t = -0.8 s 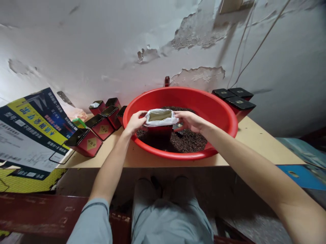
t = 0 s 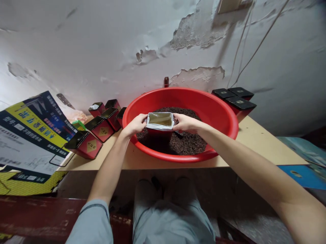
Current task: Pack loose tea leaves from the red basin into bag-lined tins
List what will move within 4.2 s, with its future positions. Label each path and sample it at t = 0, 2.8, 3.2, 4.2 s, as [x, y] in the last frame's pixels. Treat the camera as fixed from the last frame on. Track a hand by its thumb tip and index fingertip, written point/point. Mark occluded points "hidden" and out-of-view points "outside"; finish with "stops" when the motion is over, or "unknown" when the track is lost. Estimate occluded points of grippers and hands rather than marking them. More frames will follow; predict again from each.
red tin lined with a plastic bag: [160, 128] [152, 110] [153, 109] [160, 111]
gold and black metal scoop: [178, 135] [178, 129] [190, 116] [163, 99]
left hand: [147, 122]/[152, 118] [154, 120]/[141, 101] [151, 121]/[143, 102] [162, 117]/[151, 102]
right hand: [172, 131]/[165, 121] [173, 125]/[174, 125] [182, 112]/[183, 111] [162, 94]/[160, 86]

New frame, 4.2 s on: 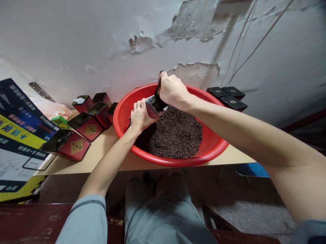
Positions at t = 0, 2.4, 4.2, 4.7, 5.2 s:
red tin lined with a plastic bag: [155, 109] [155, 117] [148, 114] stops
gold and black metal scoop: [159, 97] [183, 125] stops
right hand: [158, 90]/[157, 81] [162, 129]/[155, 107] [162, 136]/[156, 123] [159, 157]/[156, 134] unknown

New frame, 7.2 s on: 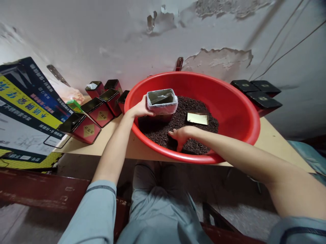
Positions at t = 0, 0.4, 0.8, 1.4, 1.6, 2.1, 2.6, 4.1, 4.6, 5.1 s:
right hand: [178, 158]/[166, 134] [181, 158]/[165, 133] [182, 160]/[166, 135] [179, 158]/[165, 135] [178, 156]/[165, 137] [182, 128]/[173, 124] [162, 93]/[158, 86] unknown

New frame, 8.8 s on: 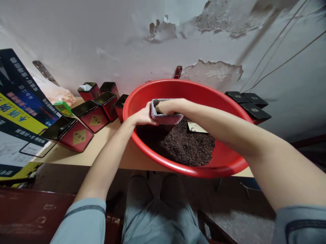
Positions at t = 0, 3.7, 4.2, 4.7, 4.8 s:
right hand: [162, 115]/[157, 114] [183, 100]/[181, 95] [190, 162]/[182, 142] unknown

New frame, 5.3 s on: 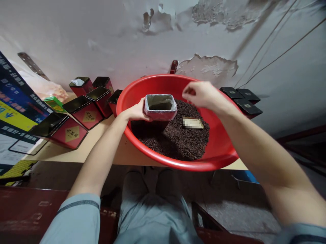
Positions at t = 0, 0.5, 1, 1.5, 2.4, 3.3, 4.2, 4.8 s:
right hand: [178, 100]/[177, 99] [174, 154]/[166, 141] [180, 100]/[174, 98] [179, 117]/[178, 115] [181, 147]/[174, 141] [174, 112]/[175, 109] unknown

